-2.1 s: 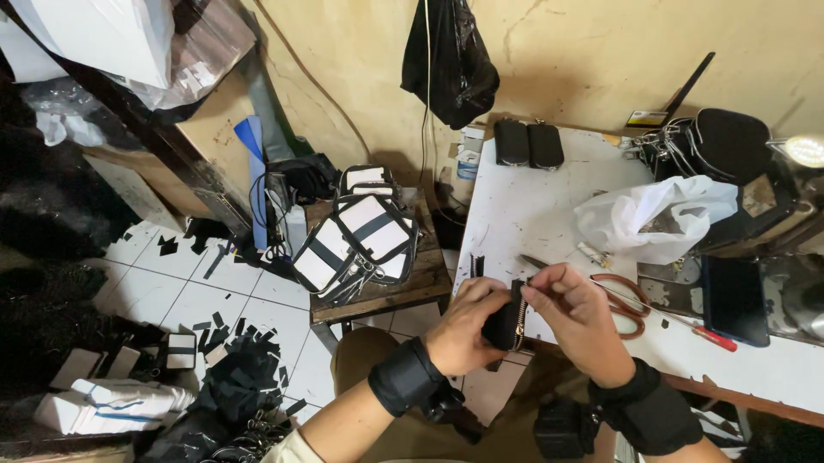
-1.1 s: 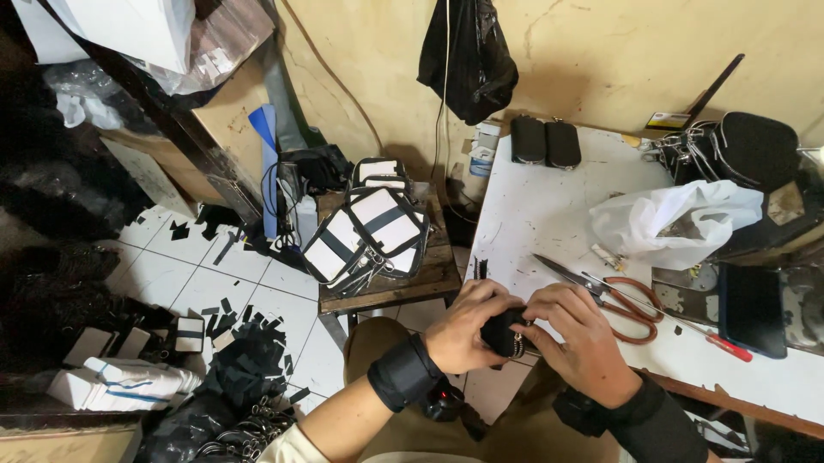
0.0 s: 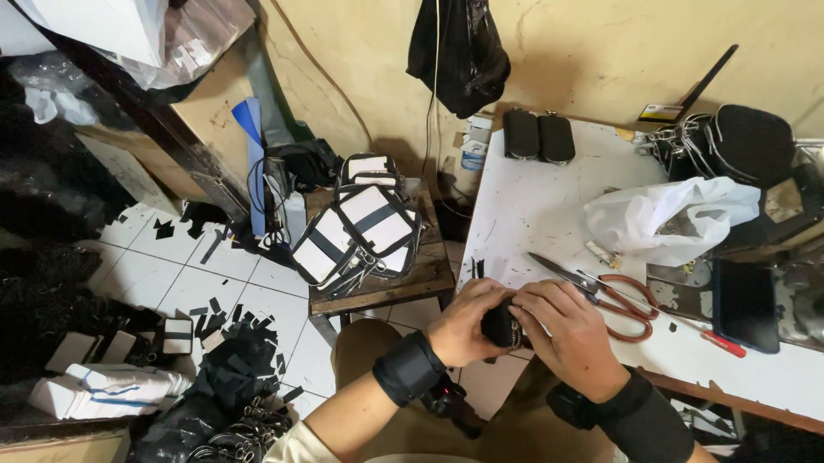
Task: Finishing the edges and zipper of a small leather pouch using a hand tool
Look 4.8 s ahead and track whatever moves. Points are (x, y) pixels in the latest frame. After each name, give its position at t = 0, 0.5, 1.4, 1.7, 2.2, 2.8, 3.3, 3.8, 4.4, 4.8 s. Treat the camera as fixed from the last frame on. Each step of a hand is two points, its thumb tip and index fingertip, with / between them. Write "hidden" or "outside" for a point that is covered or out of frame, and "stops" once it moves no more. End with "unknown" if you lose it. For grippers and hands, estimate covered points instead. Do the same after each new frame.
black leather zip pouch with metal clasp: (502, 325) (502, 321) (504, 320) (502, 316) (501, 319) (500, 314) (510, 309) (501, 292) (517, 325) (518, 329)
left hand: (512, 348)/(519, 295) (515, 346)/(521, 293) (518, 343)/(521, 289) (522, 343)/(516, 286) (515, 342)/(522, 288) (522, 341)/(518, 283) (518, 340)/(519, 285) (520, 336)/(511, 260) (516, 355)/(526, 312) (521, 359)/(531, 310)
right hand: (516, 310)/(514, 298) (520, 309)/(525, 299) (531, 317)/(515, 292) (540, 315)/(519, 286) (527, 320)/(513, 293) (514, 300)/(521, 296) (505, 320)/(514, 280) (535, 298)/(523, 265) (533, 300)/(536, 291) (529, 305)/(541, 288)

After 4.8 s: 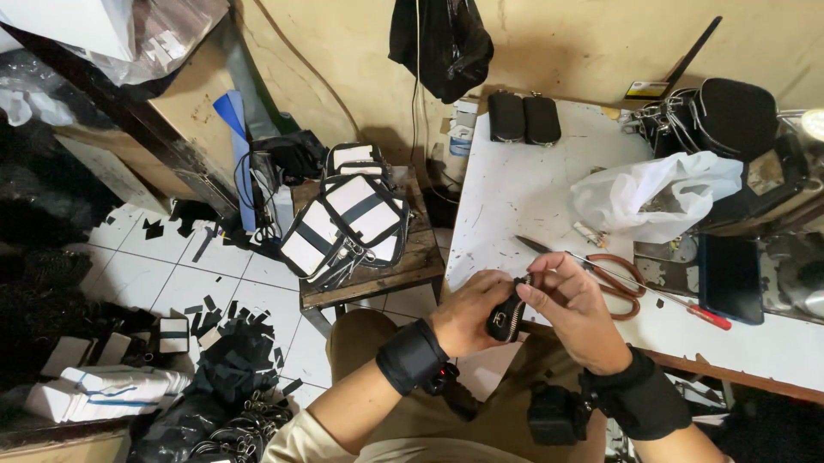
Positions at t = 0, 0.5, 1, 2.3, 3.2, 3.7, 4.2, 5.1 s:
black leather zip pouch with metal clasp: (507, 313) (504, 312) (502, 316) (502, 310) (502, 307) (503, 301) (505, 298) (494, 291)
left hand: (512, 341)/(520, 293) (511, 333)/(511, 294) (521, 341)/(521, 284) (517, 328)/(517, 277) (519, 329)/(516, 276) (523, 327)/(519, 267) (523, 323)/(521, 264) (513, 315)/(509, 268)
right hand: (516, 288)/(528, 270) (512, 308)/(516, 285) (507, 308)/(513, 297) (512, 292)/(510, 282) (513, 288)/(519, 276) (512, 287)/(512, 280) (517, 296)/(512, 271) (503, 315)/(515, 263)

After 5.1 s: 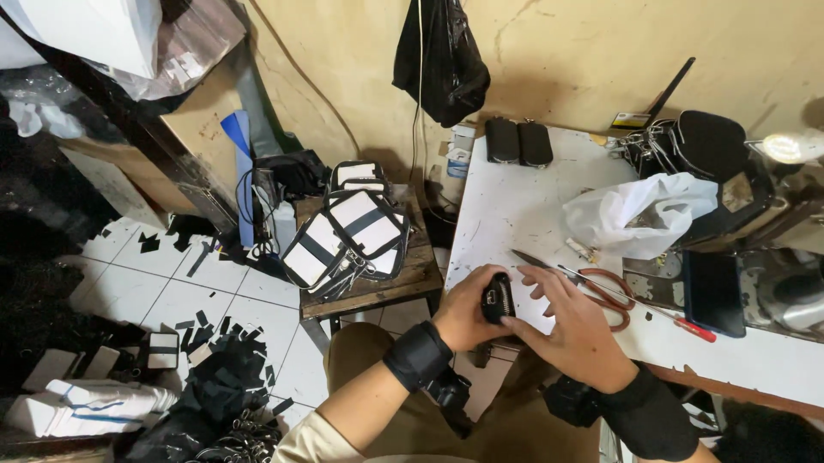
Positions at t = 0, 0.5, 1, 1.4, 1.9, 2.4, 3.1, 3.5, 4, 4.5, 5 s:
black leather zip pouch with metal clasp: (497, 298) (498, 294) (529, 299) (542, 307) (548, 299) (558, 196) (562, 174) (563, 189) (564, 192) (566, 189) (560, 165)
left hand: (514, 323)/(510, 277) (522, 322)/(500, 277) (512, 322)/(510, 293) (523, 336)/(523, 296) (537, 316)/(524, 277) (547, 197)/(546, 196) (554, 170)/(564, 161) (562, 180)/(555, 159) (548, 189)/(569, 173) (563, 189)/(563, 176) (565, 196)/(567, 156)
right hand: (506, 321)/(517, 271) (506, 314)/(509, 285) (562, 285)/(553, 259) (571, 289)/(565, 261) (573, 285)/(562, 266) (581, 288)/(570, 271) (533, 332)/(532, 326) (531, 338)/(530, 332) (528, 340)/(526, 331) stops

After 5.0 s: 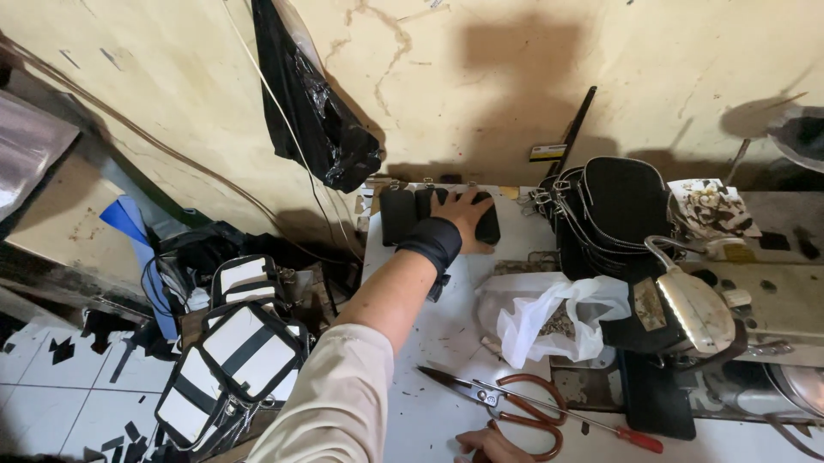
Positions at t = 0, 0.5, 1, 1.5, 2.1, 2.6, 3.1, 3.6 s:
left hand: (492, 253)/(492, 200) (451, 261)/(453, 202) (403, 225)/(424, 206) (461, 236)/(480, 226) (467, 237)/(459, 230) (253, 335)/(245, 313) (267, 321)/(255, 305) (279, 300)/(250, 276)
right hand: (457, 458)/(452, 443) (459, 456)/(459, 446) (463, 453)/(465, 440) (463, 453)/(462, 439) (462, 443)/(461, 431) (486, 407)/(484, 392) (489, 396)/(490, 385) (485, 420)/(486, 404)

